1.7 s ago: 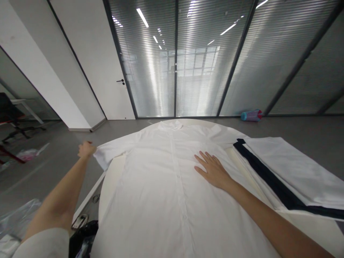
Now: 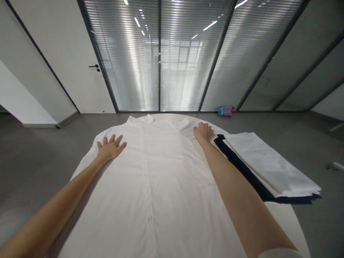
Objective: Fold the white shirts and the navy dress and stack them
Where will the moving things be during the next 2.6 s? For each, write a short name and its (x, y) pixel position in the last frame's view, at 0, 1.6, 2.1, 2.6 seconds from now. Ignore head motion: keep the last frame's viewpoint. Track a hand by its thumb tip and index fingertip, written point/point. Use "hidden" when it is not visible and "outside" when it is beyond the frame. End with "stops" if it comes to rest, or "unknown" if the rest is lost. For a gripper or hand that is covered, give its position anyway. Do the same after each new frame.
white button-up shirt: (147, 172) hidden hidden (151, 184)
right hand: (196, 127)/(198, 127) (173, 140)/(176, 134) (172, 141)/(175, 136) (181, 130)/(173, 129)

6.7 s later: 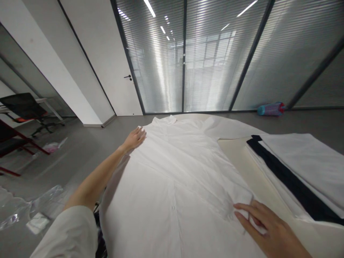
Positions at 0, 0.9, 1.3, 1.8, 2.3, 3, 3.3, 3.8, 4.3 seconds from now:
white button-up shirt: (172, 176) (172, 176) (170, 177) (164, 178) (166, 179) (166, 181) (165, 182) (164, 182) (172, 174)
left hand: (145, 137)/(146, 132) (149, 135)/(145, 130) (169, 155)/(169, 145) (161, 167)/(160, 151) (174, 204)/(178, 195) (180, 211)/(178, 210) (170, 182)/(174, 179) (156, 163)/(159, 151) (153, 144)/(151, 136)
right hand: (237, 214)/(233, 207) (229, 231)/(224, 200) (235, 205)/(228, 194) (221, 130)/(224, 125) (224, 125)/(228, 123) (172, 157)/(176, 156) (181, 172)/(182, 168) (209, 237)/(198, 198) (220, 223)/(207, 192)

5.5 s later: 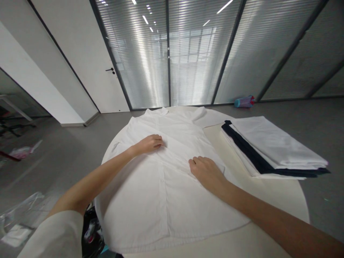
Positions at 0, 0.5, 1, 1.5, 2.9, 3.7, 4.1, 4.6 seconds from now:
white button-up shirt: (163, 156) (163, 157) (164, 159) (163, 159) (159, 160) (148, 167) (152, 164) (167, 161)
left hand: (161, 145)/(164, 147) (157, 148)/(159, 146) (139, 130)/(135, 126) (141, 124)/(136, 120) (142, 137)/(139, 130) (139, 147)/(141, 139) (175, 154)/(177, 142) (151, 131)/(154, 129)
right hand: (196, 165)/(192, 167) (169, 157)/(170, 146) (184, 195)/(180, 165) (184, 196)/(180, 166) (199, 126)/(195, 124) (215, 116)/(215, 117) (213, 95)/(214, 92) (175, 143)/(171, 146)

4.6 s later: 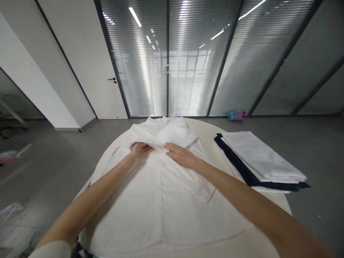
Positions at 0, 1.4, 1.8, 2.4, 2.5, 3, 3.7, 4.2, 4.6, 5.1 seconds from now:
white button-up shirt: (161, 171) (161, 172) (160, 172) (161, 170) (161, 172) (161, 172) (162, 170) (164, 177) (164, 174) (165, 177)
left hand: (148, 140)/(150, 139) (120, 186)/(112, 184) (119, 184)/(120, 182) (119, 187)/(120, 184) (119, 188)/(119, 185) (117, 189)/(119, 187) (149, 170)/(154, 157) (153, 183)/(159, 165) stops

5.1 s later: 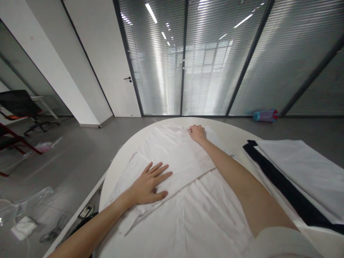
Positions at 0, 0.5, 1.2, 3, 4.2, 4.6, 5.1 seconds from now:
white button-up shirt: (179, 186) (179, 185) (179, 183) (180, 180) (166, 184) (164, 186) (161, 187)
left hand: (166, 196)/(173, 175) (172, 129)/(170, 122) (173, 127)/(175, 125) outside (188, 255)/(195, 255) (164, 251)/(173, 242) (161, 254)/(167, 246)
right hand: (191, 131)/(189, 132) (192, 134)/(189, 134) (186, 135)/(188, 129) (218, 133)/(216, 132) (194, 121)/(197, 120) (185, 129)/(187, 127) (182, 130)/(183, 129)

